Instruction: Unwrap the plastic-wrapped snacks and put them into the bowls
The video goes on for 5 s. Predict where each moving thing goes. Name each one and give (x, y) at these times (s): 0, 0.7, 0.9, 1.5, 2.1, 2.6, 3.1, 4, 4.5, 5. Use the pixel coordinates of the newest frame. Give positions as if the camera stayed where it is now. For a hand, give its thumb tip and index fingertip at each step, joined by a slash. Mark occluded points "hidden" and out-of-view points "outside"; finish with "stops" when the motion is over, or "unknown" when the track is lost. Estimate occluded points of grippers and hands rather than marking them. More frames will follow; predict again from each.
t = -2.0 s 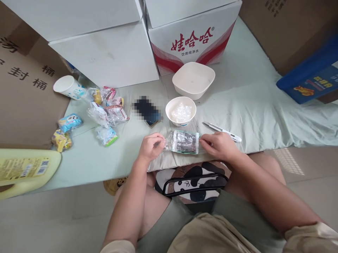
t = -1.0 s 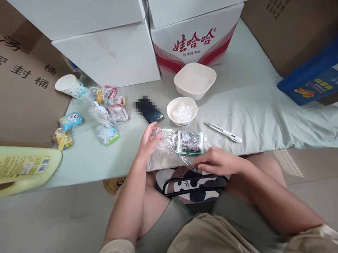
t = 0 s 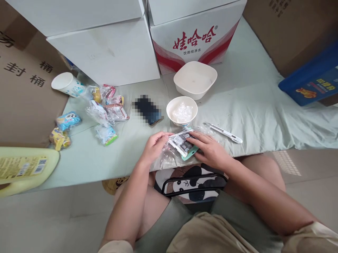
green snack packet: (184, 143) (210, 130) (204, 130) (202, 69) (192, 88) stops
clear plastic wrap: (178, 150) (180, 148) (180, 149) (181, 152) (179, 152) (171, 151) (171, 151) (174, 149) stops
left hand: (169, 135)/(170, 140) (159, 131)/(159, 138) (161, 131)/(161, 139) (159, 135)/(158, 143) (160, 135)/(159, 143) (163, 139)/(159, 136) (148, 137)/(148, 136) (160, 139)/(164, 136) (167, 144)/(167, 132) (165, 144)/(167, 134)
right hand: (195, 151)/(185, 140) (204, 135)/(199, 130) (200, 134)/(199, 129) (198, 76)/(207, 63) (193, 72)/(195, 68) (190, 147)/(183, 141) (189, 147)/(183, 141) (187, 147)/(184, 134) stops

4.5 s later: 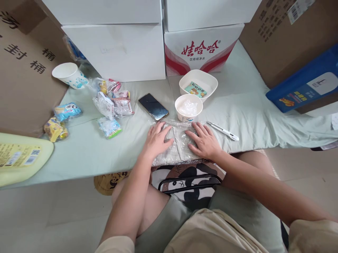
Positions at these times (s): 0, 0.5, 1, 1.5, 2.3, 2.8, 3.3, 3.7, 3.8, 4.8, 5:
clear plastic wrap: (179, 143) (179, 143) (183, 142) (185, 138) (189, 146) (188, 153) (178, 156) (173, 143) (174, 141) (177, 143) (176, 144)
left hand: (171, 139)/(171, 128) (170, 139)/(172, 130) (174, 143)/(177, 134) (175, 136)/(177, 135) (169, 144)/(169, 143) (167, 134)/(166, 136) (167, 137)/(164, 140) (148, 131)/(174, 130) (159, 137)/(178, 131) (166, 132)/(163, 133) (164, 128)/(163, 129)
right hand: (188, 144)/(186, 132) (189, 143)/(187, 133) (191, 142)/(188, 134) (195, 137)/(192, 137) (212, 137)/(207, 138) (214, 156)/(209, 152) (182, 157)/(178, 147) (170, 142)/(174, 143) (171, 140)/(174, 141) (186, 135)/(182, 139) (185, 136)/(180, 139)

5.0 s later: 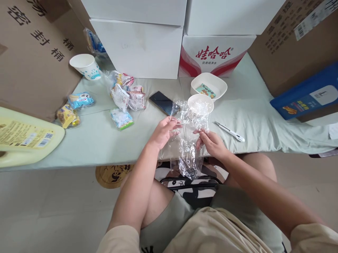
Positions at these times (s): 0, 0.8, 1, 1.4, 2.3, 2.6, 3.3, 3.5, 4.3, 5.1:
clear plastic wrap: (188, 138) (188, 136) (189, 138) (193, 140) (187, 136) (191, 132) (192, 132) (191, 135) (194, 134) (193, 126)
left hand: (179, 122)/(176, 123) (174, 126)/(177, 131) (177, 121)/(181, 135) (184, 130)/(184, 134) (180, 127)/(174, 117) (184, 129)/(181, 127) (183, 130)/(181, 129) (184, 130)/(180, 131) (176, 126)/(179, 130) (183, 129)/(178, 126)
right hand: (198, 130)/(191, 134) (206, 129)/(204, 135) (204, 128)/(204, 137) (202, 135)/(200, 134) (196, 135)/(196, 134) (196, 133)/(196, 134) (198, 134)/(200, 136) (199, 134)/(200, 136) (212, 127)/(208, 129) (200, 133)/(202, 132)

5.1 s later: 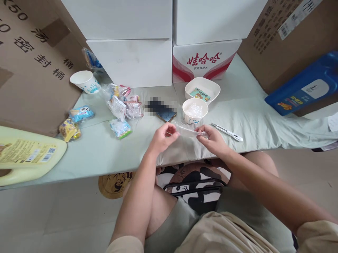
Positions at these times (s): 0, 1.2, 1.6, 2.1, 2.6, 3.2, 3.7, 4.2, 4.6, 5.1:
clear plastic wrap: (187, 131) (207, 103) (192, 111) (191, 109) (197, 109) stops
red snack packet: (134, 110) (134, 110) (134, 110) (134, 110) (134, 110) (133, 110) (178, 115) (207, 133) (202, 137) (202, 137)
clear plastic wrap: (134, 112) (134, 112) (134, 112) (134, 112) (134, 112) (132, 113) (178, 128) (208, 144) (205, 148) (204, 150)
left hand: (180, 134)/(175, 131) (184, 136)/(183, 134) (183, 135)/(182, 135) (182, 134)/(182, 135) (181, 138)/(182, 141) (179, 143)/(177, 147) (181, 142)/(182, 145) (184, 139)/(184, 141) stops
right hand: (197, 136)/(199, 135) (201, 107)/(204, 107) (191, 114)/(193, 115) (192, 117)/(191, 114) (177, 98)/(180, 99) (137, 113)/(137, 109) (182, 116)/(180, 115) (210, 135)/(207, 130) (206, 138)/(202, 132) (205, 138)/(203, 135)

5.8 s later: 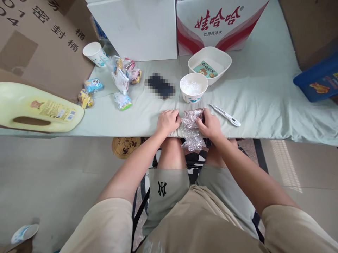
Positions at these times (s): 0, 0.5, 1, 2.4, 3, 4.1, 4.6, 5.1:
red snack packet: (193, 117) (193, 117) (192, 115) (194, 113) (190, 111) (191, 111) (189, 110) (193, 112)
clear plastic wrap: (193, 129) (192, 128) (194, 125) (193, 115) (191, 111) (191, 112) (191, 111) (194, 112)
white utility knife: (226, 115) (226, 115) (226, 115) (226, 115) (226, 115) (220, 113) (199, 115) (229, 114)
left hand: (177, 117)/(178, 118) (177, 115)/(176, 117) (189, 114)/(188, 107) (188, 114)/(182, 102) (190, 117)/(182, 102) (191, 117)/(187, 103) (192, 117)/(182, 97) (192, 117)/(186, 103)
right hand: (197, 118)/(200, 118) (197, 119)/(200, 118) (204, 119)/(199, 106) (201, 116)/(204, 108) (198, 117)/(199, 109) (228, 117)/(226, 115) (204, 119)/(205, 125) (231, 119)/(229, 119)

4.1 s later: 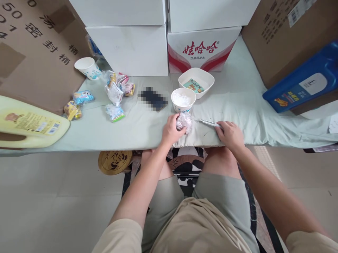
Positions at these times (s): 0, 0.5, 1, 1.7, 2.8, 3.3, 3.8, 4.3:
red snack packet: (184, 122) (183, 122) (186, 123) (181, 124) (184, 129) (187, 127) (188, 127) (190, 125)
clear plastic wrap: (184, 123) (184, 122) (187, 123) (181, 121) (184, 127) (186, 127) (186, 127) (191, 127)
white utility knife: (210, 124) (192, 125) (218, 124) (206, 117) (212, 119) stops
left hand: (184, 127)/(180, 115) (185, 128)/(176, 110) (185, 127)/(179, 114) (172, 119)/(173, 123) (169, 123)/(173, 121) (167, 119)/(168, 120) (172, 123)/(173, 118) (170, 122)/(171, 121)
right hand: (217, 127)/(215, 125) (197, 129)/(198, 135) (220, 128)/(218, 129) (205, 127)/(203, 126) (194, 133)/(194, 125) (208, 123)/(204, 120) (198, 128)/(199, 122) (214, 127)/(209, 127)

